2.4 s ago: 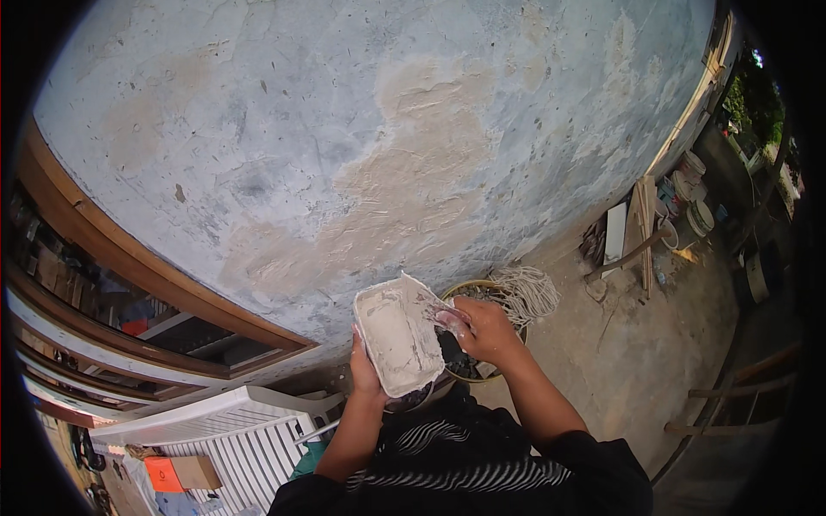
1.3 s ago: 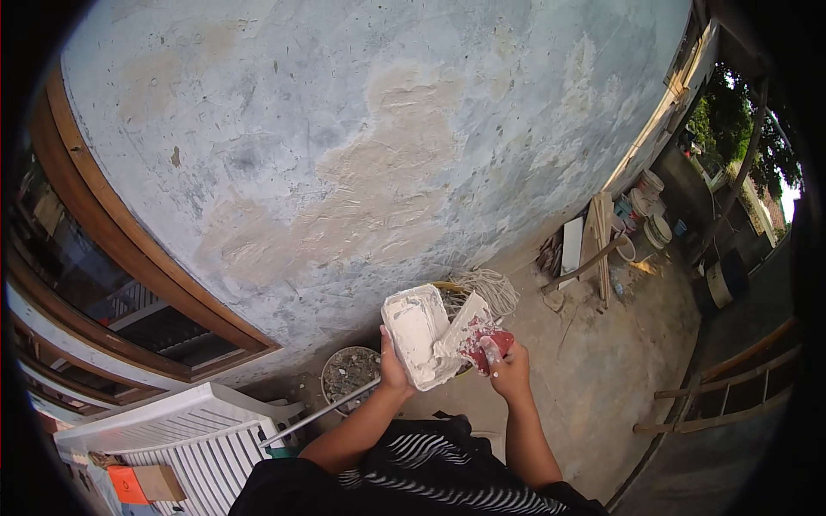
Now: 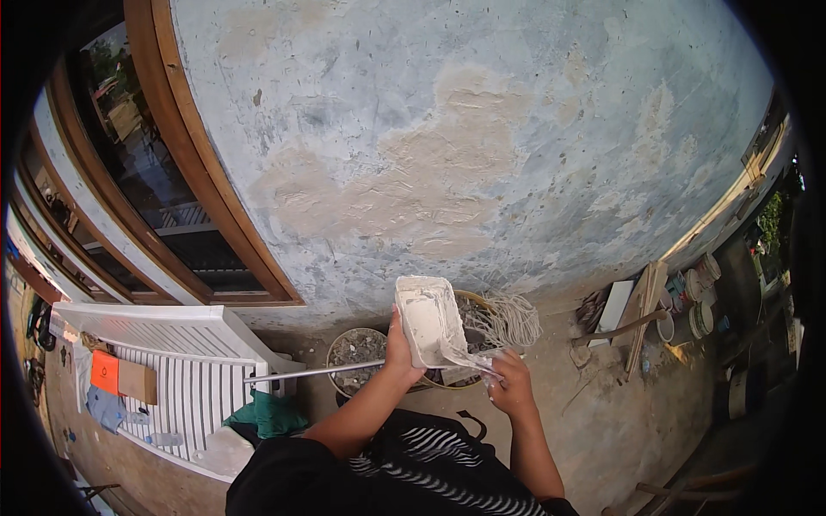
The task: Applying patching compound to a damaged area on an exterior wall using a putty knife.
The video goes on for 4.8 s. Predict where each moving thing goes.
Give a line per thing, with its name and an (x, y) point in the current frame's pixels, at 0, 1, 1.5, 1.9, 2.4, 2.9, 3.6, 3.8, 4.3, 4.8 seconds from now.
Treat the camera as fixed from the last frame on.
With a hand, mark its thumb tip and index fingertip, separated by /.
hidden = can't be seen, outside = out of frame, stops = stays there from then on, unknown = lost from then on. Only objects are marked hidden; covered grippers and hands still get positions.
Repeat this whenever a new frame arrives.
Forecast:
white plastic tub of patching compound: (430, 321) (288, 307) (273, 313) stops
red-handled putty knife: (472, 361) (369, 293) (369, 281) (373, 288) (374, 284) (367, 278) (362, 289) (363, 279) (368, 276) (368, 274)
left hand: (393, 305)/(427, 299) (258, 302)/(280, 288) (245, 309)/(266, 295) unknown
right hand: (488, 376)/(483, 364) (379, 292)/(374, 291) (379, 282)/(374, 275) (383, 291)/(377, 285) (378, 291)/(376, 285) (374, 280)/(370, 275) (368, 287)/(367, 284) (370, 281)/(368, 276) (375, 274)/(372, 270) (376, 274)/(370, 271)

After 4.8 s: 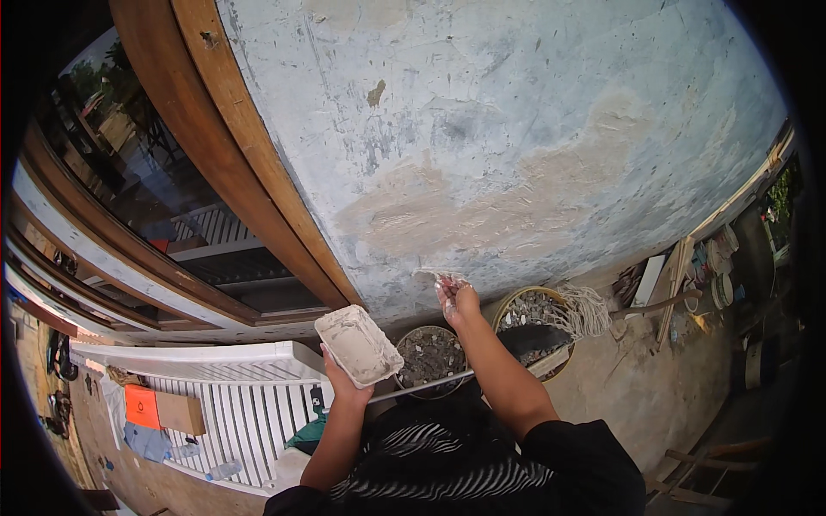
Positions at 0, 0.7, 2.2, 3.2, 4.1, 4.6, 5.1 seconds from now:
white plastic tub of patching compound: (359, 346) (351, 343) (328, 360) (334, 358) (445, 347) (508, 340) (541, 346)
red-handled putty knife: (445, 280) (446, 283) (444, 286) (428, 289) (493, 354) (559, 361) (572, 377)
left hand: (325, 342)/(346, 323) (319, 325)/(350, 320) (299, 359)/(313, 337) (302, 354)/(322, 334) (404, 330)/(437, 319) (476, 331)/(501, 315) (514, 350)/(535, 323)
right hand: (454, 279)/(447, 276) (456, 287)/(450, 282) (451, 292)/(445, 285) (432, 294)/(431, 286) (497, 363)/(499, 350) (558, 366)/(555, 358) (577, 384)/(574, 370)

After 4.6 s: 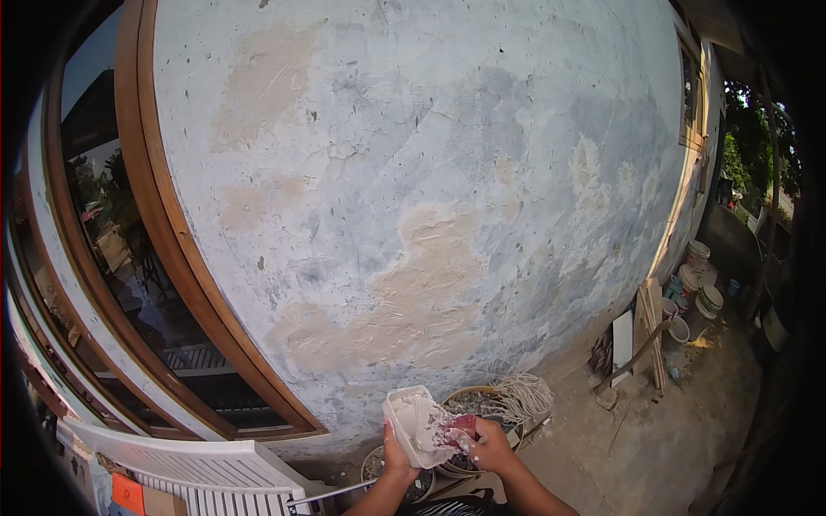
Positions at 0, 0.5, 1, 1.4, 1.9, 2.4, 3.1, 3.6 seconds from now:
white plastic tub of patching compound: (418, 426) (443, 424) (450, 413) (460, 408) (445, 381) (448, 371) (473, 363) (495, 343)
red-handled putty knife: (454, 431) (470, 442) (483, 433) (507, 404) (518, 349) (528, 320) (626, 145) (591, 94)
left hand: (383, 419)/(410, 407) (411, 428)/(434, 407) (423, 423)/(438, 402) (426, 412)/(442, 392) (404, 390)/(424, 363) (407, 369)/(431, 348) (449, 366)/(464, 347) (481, 347)/(488, 330)
right hand: (453, 435)/(451, 429) (478, 447)/(471, 436) (493, 442)/(481, 429) (512, 409)/(506, 402) (532, 351)/(523, 345) (544, 323)/(537, 313) (629, 153)/(629, 144) (593, 111)/(593, 105)

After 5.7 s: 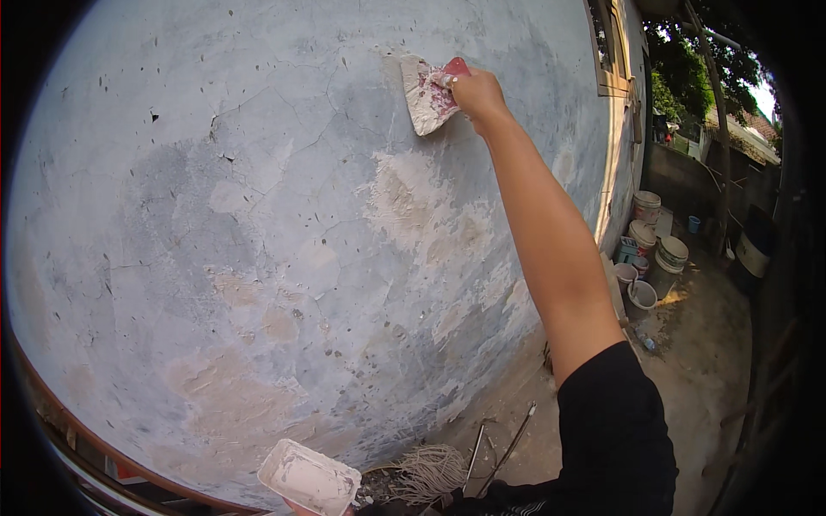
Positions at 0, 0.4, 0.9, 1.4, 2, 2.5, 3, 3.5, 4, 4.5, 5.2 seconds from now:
white plastic tub of patching compound: hidden hidden (313, 470) (321, 476) (322, 486) (318, 493) (303, 511) (295, 510) outside stops
red-handled putty knife: (432, 93) (415, 59) (413, 78) (402, 77) (398, 72) (259, 108) (281, 83) (280, 117) (266, 136) (277, 140) (252, 147)
right hand: (439, 77)/(443, 82) (425, 70)/(428, 68) (428, 99)/(426, 98) (415, 99)/(412, 93) (404, 81)/(409, 80) (279, 118)/(279, 114) (284, 51)/(286, 59) (286, 88)/(297, 95) (275, 115)/(286, 116) (271, 129)/(284, 127) (252, 126)/(269, 122)

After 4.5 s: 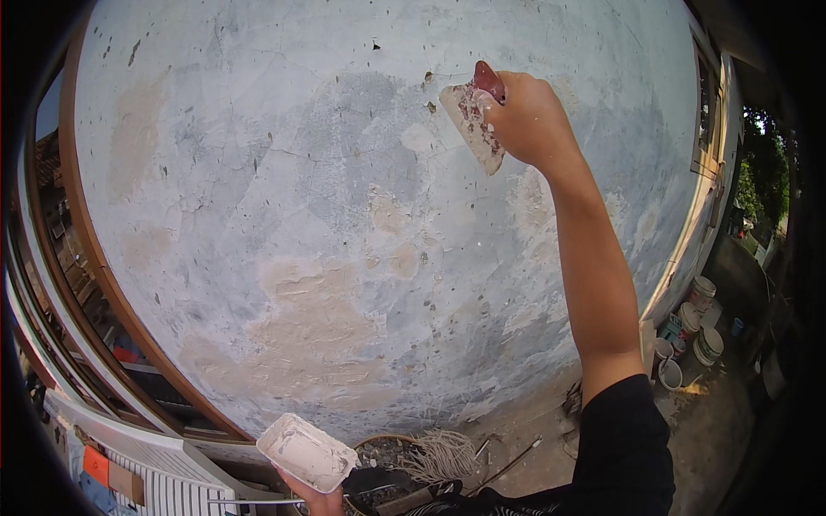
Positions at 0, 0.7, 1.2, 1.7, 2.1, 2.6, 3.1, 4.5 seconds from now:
white plastic tub of patching compound: (307, 453) (304, 454) (308, 452) (305, 454) (310, 455) (309, 456) (309, 454) (325, 443)
red-handled putty knife: (476, 114) (459, 110) (462, 109) (465, 132) (457, 121) (455, 117) (435, 117) (454, 97)
left hand: (274, 459)/(286, 434) (272, 459)/(283, 436) (274, 459)/(286, 434) (274, 460)/(288, 436) (278, 458)/(291, 436) (277, 460)/(289, 438) (277, 458)/(290, 435) (292, 446)/(308, 424)
right hand: (478, 104)/(482, 107) (469, 95)/(475, 97) (465, 101)/(474, 101) (474, 116)/(480, 122) (460, 122)/(472, 125) (467, 114)/(473, 109) (440, 131)/(443, 128) (474, 123)/(470, 118)

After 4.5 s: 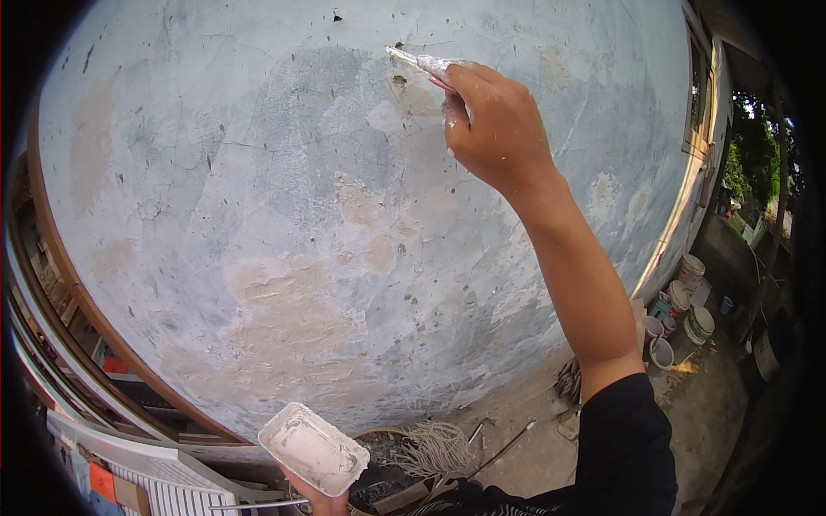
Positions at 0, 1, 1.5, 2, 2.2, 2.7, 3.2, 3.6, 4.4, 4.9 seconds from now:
white plastic tub of patching compound: (314, 449) (347, 428) (357, 439) (335, 448) (328, 450) (314, 456) (312, 450) (312, 451) (298, 458) (297, 460)
red-handled putty knife: (430, 70) (438, 334) (403, 384) (388, 417) (372, 430) (354, 448) (349, 445) (376, 392) (422, 100) (347, 134)
left hand: (280, 455)/(294, 430) (304, 430)/(329, 400) (307, 442)/(337, 408) (291, 454)/(314, 419) (285, 461)/(307, 422) (281, 486)/(290, 435) (283, 483)/(291, 436) (271, 469)/(283, 431) (260, 473)/(272, 438) (259, 472)/(270, 438)
right hand: (454, 99)/(448, 93) (455, 316)/(446, 317) (414, 383)/(412, 379) (401, 428)/(396, 422) (387, 439)/(381, 433) (366, 461)/(357, 451) (366, 447)/(353, 434) (401, 392)/(385, 382) (433, 128)/(437, 115) (388, 156)/(384, 151)

